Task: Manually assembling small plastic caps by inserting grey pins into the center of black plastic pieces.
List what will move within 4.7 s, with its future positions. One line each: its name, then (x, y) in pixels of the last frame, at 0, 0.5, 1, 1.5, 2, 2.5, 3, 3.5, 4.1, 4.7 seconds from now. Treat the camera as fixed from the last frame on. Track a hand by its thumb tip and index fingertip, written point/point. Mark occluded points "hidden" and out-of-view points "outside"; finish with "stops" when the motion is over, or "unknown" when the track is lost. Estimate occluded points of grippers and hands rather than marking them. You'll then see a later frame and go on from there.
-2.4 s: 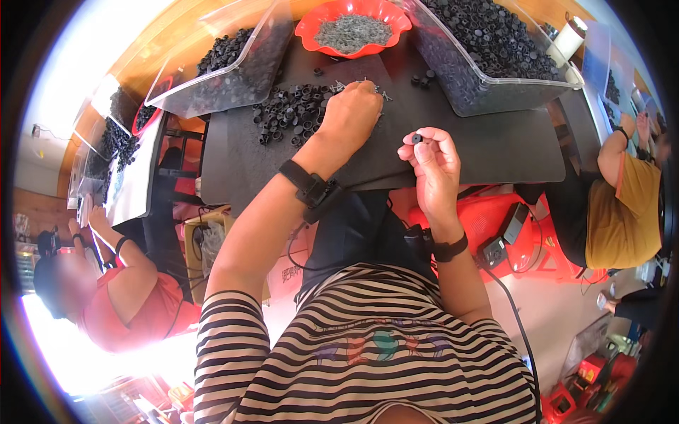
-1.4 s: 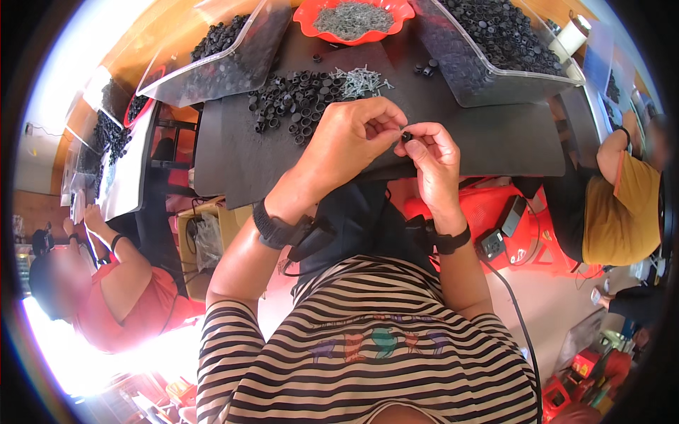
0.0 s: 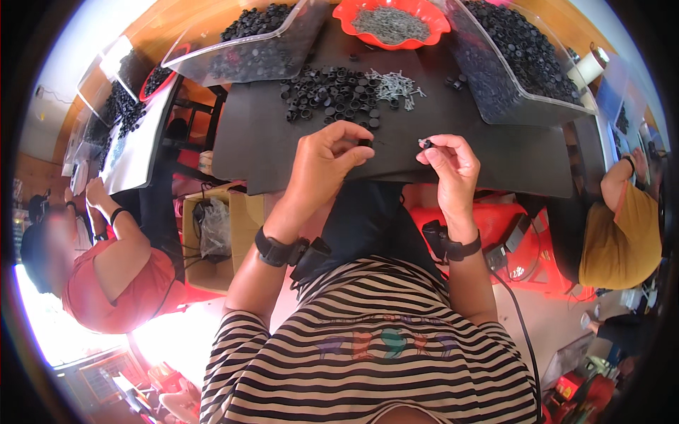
small black plastic insert: (426, 144) (422, 147) (416, 145) (413, 145) (412, 148) (415, 148) (415, 152) (416, 156) (416, 158) (417, 164)
round black plastic cap: (365, 144) (407, 143) (409, 140) (409, 141) (410, 148) (413, 148) (413, 152) (414, 155) (415, 157) (415, 163)
left hand: (366, 153)/(367, 141) (404, 150)/(405, 127) (405, 147)/(406, 127) (406, 150)/(406, 129) (401, 146)/(406, 130) (404, 148)/(409, 134) (406, 150)/(412, 137) (408, 156)/(413, 138) (406, 158)/(416, 140) (409, 162)/(416, 149)
right hand: (428, 150)/(431, 139) (422, 153)/(426, 144) (419, 151)/(425, 143) (414, 152)/(422, 144) (410, 154)/(420, 147) (413, 156)/(421, 149) (413, 158)/(422, 155) (413, 163)/(425, 147) (412, 167)/(422, 153) (411, 172)/(421, 157)

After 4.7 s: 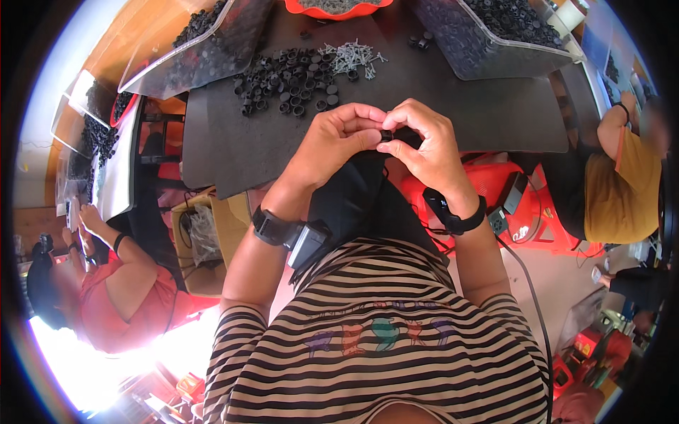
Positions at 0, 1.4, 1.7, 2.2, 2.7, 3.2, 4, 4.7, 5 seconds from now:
left hand: (379, 136)/(385, 119) (369, 129)/(372, 109) (373, 132)/(377, 116) (378, 134)/(383, 123) (368, 125)/(373, 115) (371, 128)/(376, 115) (372, 129)/(378, 116) (380, 135)/(386, 121) (382, 136)/(387, 122)
right hand: (382, 145)/(390, 127) (386, 138)/(394, 131) (387, 143)/(396, 133) (390, 141)/(400, 131) (389, 140)/(397, 131) (388, 142)/(396, 133) (391, 143)/(398, 135) (391, 145)/(403, 137) (392, 147)/(405, 139)

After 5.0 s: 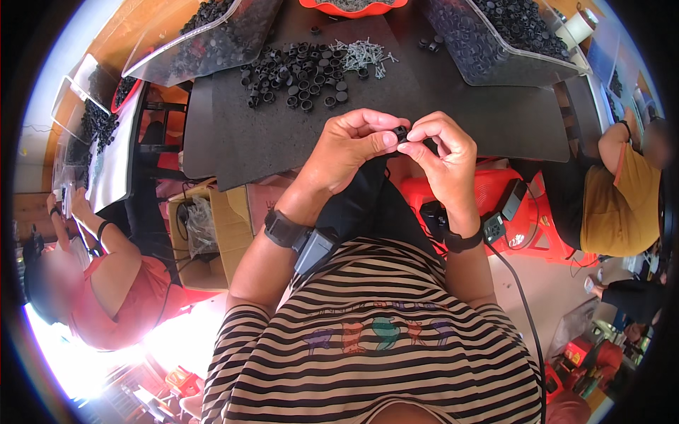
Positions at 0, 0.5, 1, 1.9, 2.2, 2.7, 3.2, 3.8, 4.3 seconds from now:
right hand: (399, 147)/(413, 139) (398, 146)/(410, 130) (396, 149)/(407, 125) (386, 154)/(397, 123) (387, 154)/(395, 124) (390, 154)/(394, 129) (384, 153)/(389, 129) stops

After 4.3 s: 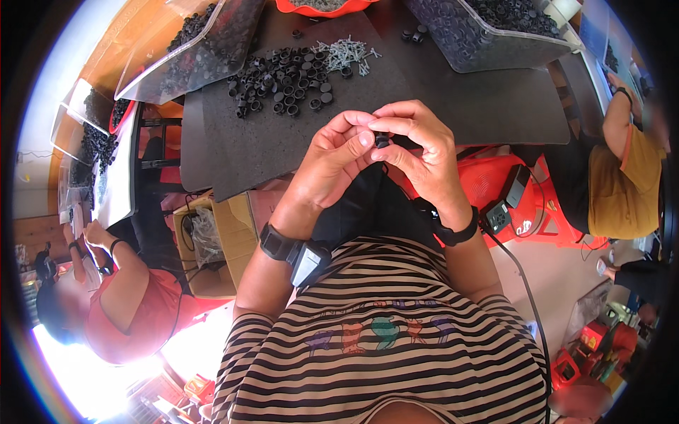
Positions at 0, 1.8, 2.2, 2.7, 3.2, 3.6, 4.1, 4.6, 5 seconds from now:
left hand: (366, 130)/(373, 119) (370, 132)/(375, 125) (372, 134)/(378, 124) (370, 129)/(375, 121) (371, 131)/(377, 123) (373, 134)/(378, 125) (374, 138)/(379, 128) stops
right hand: (371, 154)/(373, 124) (378, 145)/(397, 135) (381, 146)/(399, 136) (382, 147)/(401, 136) (382, 142)/(403, 134) (381, 143)/(401, 127) (382, 149)/(399, 132) (381, 149)/(399, 134) (380, 150)/(392, 129)

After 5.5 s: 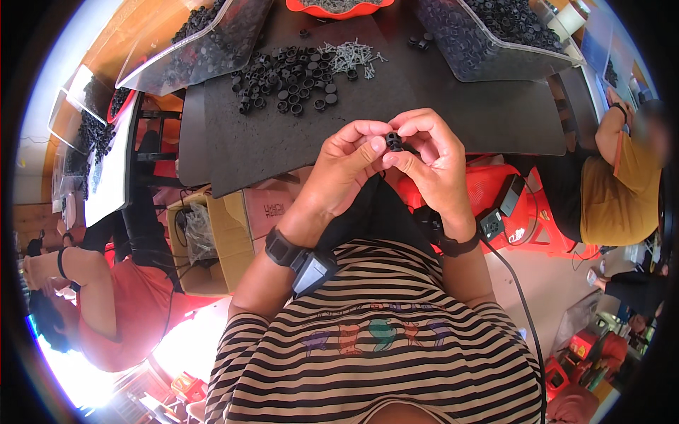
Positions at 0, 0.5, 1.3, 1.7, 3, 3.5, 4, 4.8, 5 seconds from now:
left hand: (376, 140)/(386, 131) (375, 137)/(387, 130) (374, 135)/(387, 128) (375, 135)/(386, 126) (379, 138)/(387, 128) (380, 139)/(392, 129) (382, 142)/(392, 126) (391, 157)/(389, 132) (392, 155)/(390, 132)
right hand: (385, 156)/(400, 136) (383, 156)/(401, 141) (383, 154)/(402, 146) (383, 150)/(405, 145) (383, 148)/(404, 138) (385, 150)/(407, 143) (388, 151)/(409, 144) stops

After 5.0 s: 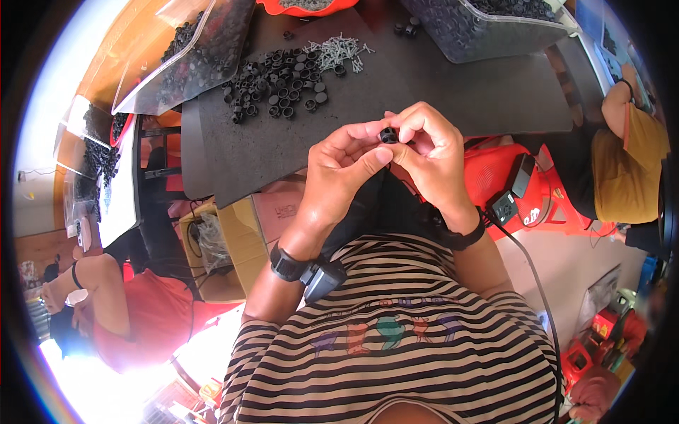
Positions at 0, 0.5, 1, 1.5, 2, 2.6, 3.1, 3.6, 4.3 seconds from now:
small black plastic insert: (389, 136) (387, 134) (390, 136) (388, 147) (382, 153) (384, 158) (383, 163) (373, 170) (371, 157)
round black plastic cap: (388, 136) (387, 134) (390, 136) (387, 148) (381, 153) (383, 158) (382, 164) (372, 170) (370, 157)
left hand: (387, 149)/(384, 125) (387, 149)/(381, 124) (375, 148)/(377, 125) (378, 151)/(373, 135) (376, 157)/(371, 139) (379, 164)/(369, 139) (376, 173)/(371, 143) (364, 178)/(361, 141) (362, 169)/(359, 131)
right hand: (379, 146)/(405, 141) (376, 142)/(400, 133) (378, 143)/(394, 128) (379, 156)/(384, 132) (379, 159)/(384, 138) (383, 164)/(385, 144) (383, 168)/(382, 146) (375, 178)/(377, 153) (370, 167)/(373, 147)

